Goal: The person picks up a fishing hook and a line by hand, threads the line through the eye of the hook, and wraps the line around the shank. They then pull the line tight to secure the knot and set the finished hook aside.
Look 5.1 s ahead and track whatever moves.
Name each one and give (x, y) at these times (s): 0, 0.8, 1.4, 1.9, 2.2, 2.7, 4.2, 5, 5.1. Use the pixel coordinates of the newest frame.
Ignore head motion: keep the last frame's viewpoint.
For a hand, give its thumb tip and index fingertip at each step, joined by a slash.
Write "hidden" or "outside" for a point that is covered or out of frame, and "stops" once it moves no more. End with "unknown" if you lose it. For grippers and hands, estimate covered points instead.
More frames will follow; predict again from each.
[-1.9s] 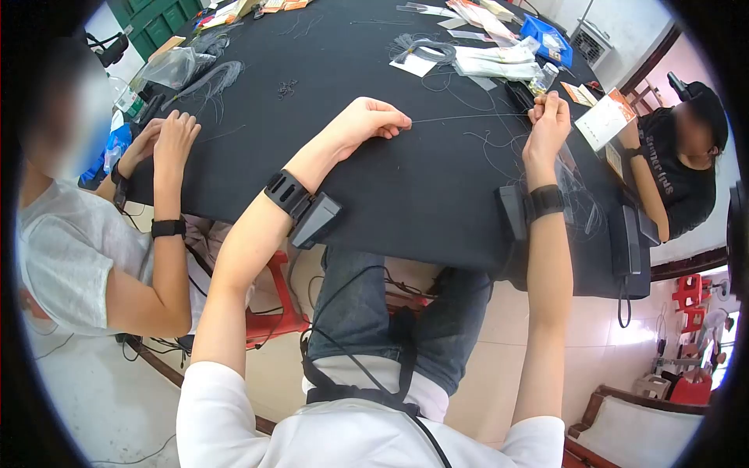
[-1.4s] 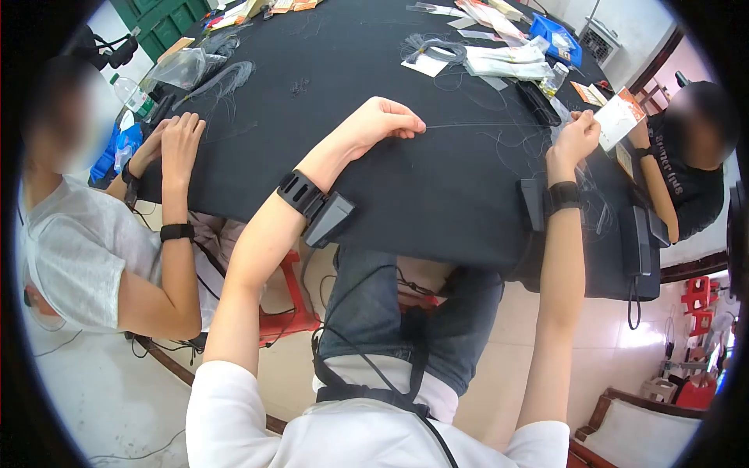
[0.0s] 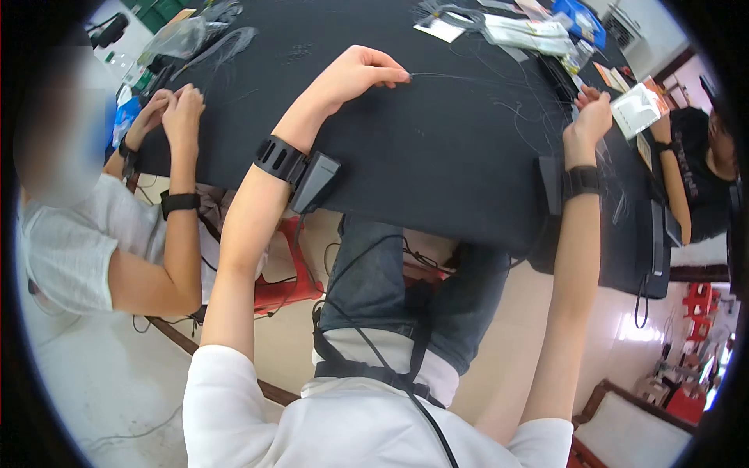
thin gray fishing line with tied hook: (480, 80) (336, 74) (405, 70) stops
tangled bunch of gray fishing lines: (555, 146) (555, 146) (555, 146) (555, 146) (555, 146) (555, 146) (555, 146) (586, 157) (582, 151)
left hand: (404, 75)/(404, 79) (279, 72)/(281, 62) (310, 52)/(305, 52) (399, 72)/(396, 68) (474, 120)/(471, 115) (508, 87)/(483, 120) (507, 113)/(503, 117) (510, 117)/(515, 114) (515, 125)/(519, 123)
right hand: (604, 91)/(589, 87) (298, 245)/(259, 224) (313, 402)/(294, 388) (310, 434)/(300, 419) (486, 382)/(495, 386) (608, 187)/(611, 183) (585, 176)/(589, 175) (586, 143)/(586, 140) (575, 140)/(574, 134)

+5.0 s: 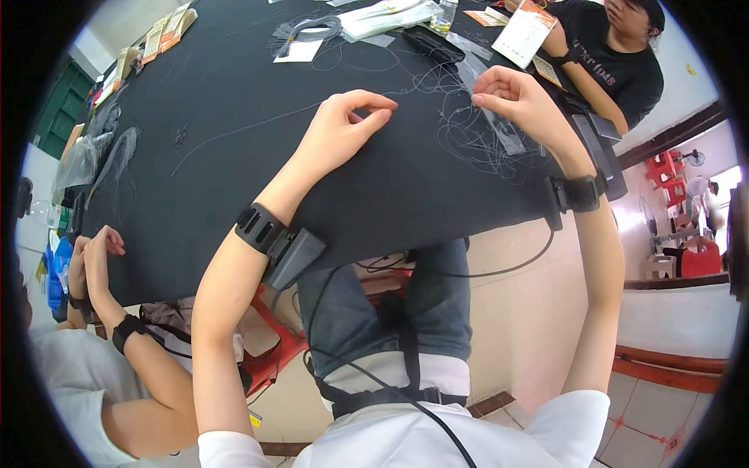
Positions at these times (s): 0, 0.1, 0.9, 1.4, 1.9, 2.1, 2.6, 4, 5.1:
tangled bunch of gray fishing lines: (470, 126) (463, 125) (425, 108) (455, 128) (463, 110) (456, 112) (471, 140) (440, 135) (443, 134)
left hand: (388, 112)/(393, 106) (395, 118)/(400, 113) (403, 129)/(402, 127) (401, 131)/(401, 130) (406, 133)/(405, 132) (401, 127)/(403, 127) (383, 103)/(385, 102) (383, 98)/(383, 98) (385, 100)/(394, 116)
right hand: (477, 99)/(476, 95) (462, 103)/(460, 96) (417, 120)/(413, 113) (505, 97)/(500, 90) (439, 146)/(435, 118) (444, 149)/(445, 144) (540, 146)/(539, 138) (399, 86)/(394, 81) unknown

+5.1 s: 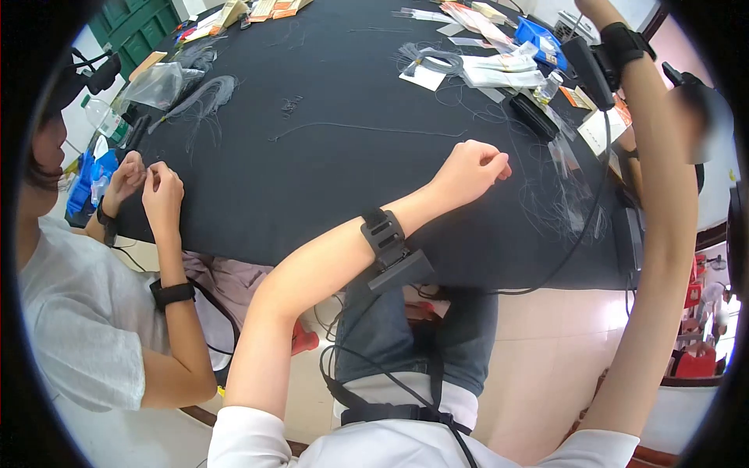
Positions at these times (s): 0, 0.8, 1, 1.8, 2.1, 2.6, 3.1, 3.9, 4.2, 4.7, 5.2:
left hand: (507, 158)/(506, 172) (508, 162)/(505, 177) (507, 163)/(506, 178) (507, 164)/(504, 179) (506, 166)/(502, 183) (506, 168)/(503, 184) (507, 168)/(504, 182) (505, 170)/(503, 183) (507, 167)/(503, 183) (505, 161)/(505, 201) (504, 168)/(503, 198)
right hand: outside (497, 135)/(483, 116) (515, 148)/(504, 134) (519, 131)/(517, 122) (495, 113)/(498, 107) (514, 60)/(515, 66) outside (470, 115)/(453, 101) (506, 105)/(496, 89) (571, 201)/(574, 198) (552, 187)/(554, 184)

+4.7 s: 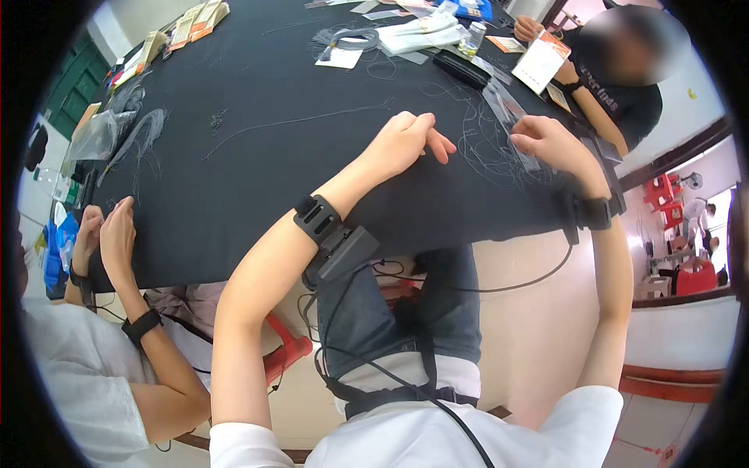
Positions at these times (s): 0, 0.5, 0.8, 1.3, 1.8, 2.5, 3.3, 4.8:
single gray fishing line: hidden hidden hidden hidden (480, 139) (465, 129) (451, 124) (450, 124)
left hand: (430, 116)/(442, 156) (432, 123)/(439, 155) (433, 126)/(440, 153) (434, 125)/(441, 153) (439, 128)/(441, 152) (450, 131)/(454, 131) (441, 121)/(447, 127) (415, 103)/(421, 108)
right hand: (515, 141)/(518, 138) (493, 132)/(495, 129) (486, 139)/(488, 139) (489, 133)/(493, 134) (484, 141)/(489, 140) (470, 118)/(461, 121) (453, 116)/(441, 121) (476, 139)/(466, 155)

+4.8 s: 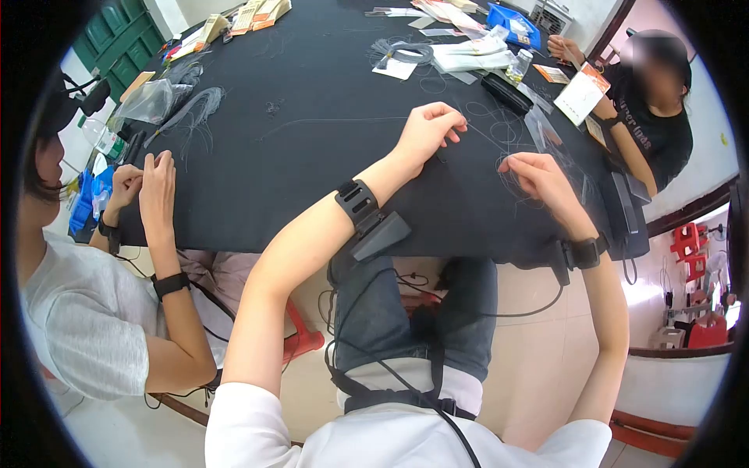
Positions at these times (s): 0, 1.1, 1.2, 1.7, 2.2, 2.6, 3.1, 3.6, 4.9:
single gray fishing line: (489, 142) (497, 133) (495, 125) (464, 99) (440, 90) (447, 96) (467, 99) (419, 83) (411, 111)
left hand: (460, 118)/(465, 124) (397, 145)/(392, 146) (393, 143)/(391, 143) (422, 120)/(427, 94) (401, 79)/(418, 102) (377, 71)/(396, 87) (396, 85)/(411, 104) (381, 77)/(396, 94) (414, 89)/(438, 84)
right hand: (511, 159)/(501, 172) (578, 124)/(564, 133) (560, 115)/(547, 125) (480, 90)/(473, 101) (468, 104)/(465, 122) (517, 127)/(510, 140) (540, 125)/(537, 114) (450, 89)/(437, 104) (422, 125)/(407, 125)

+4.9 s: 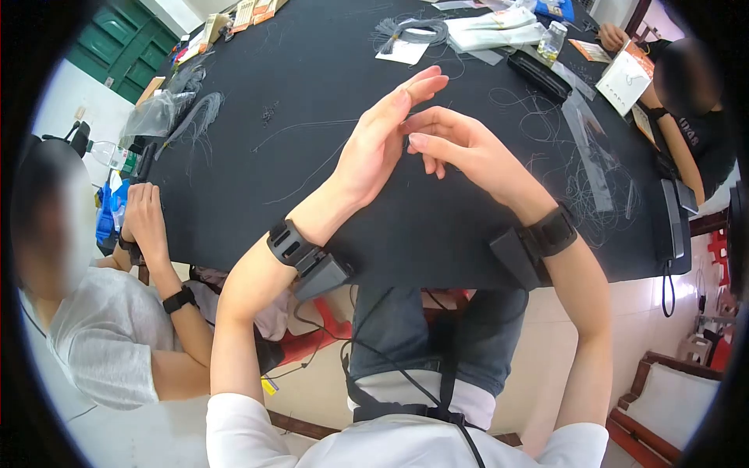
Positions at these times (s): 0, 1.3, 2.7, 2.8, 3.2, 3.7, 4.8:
single gray fishing line: (404, 117) (324, 170) (300, 192) (314, 178) (318, 176) stops
small dark fishing hook: hidden (453, 169) (457, 166) (447, 158) (447, 158) (430, 107) (423, 117)
left hand: (399, 90)/(440, 76) (430, 138)/(439, 120) (424, 143)/(432, 154) (426, 147)/(434, 157) (427, 148)/(432, 157) (432, 140)/(443, 146) (410, 120)/(422, 126)
right hand: (418, 135)/(404, 131) (449, 122)/(443, 139) (454, 160)/(459, 153) (452, 164)/(455, 157) (455, 168)/(455, 161) (441, 105)/(425, 114) (436, 109)/(421, 117)

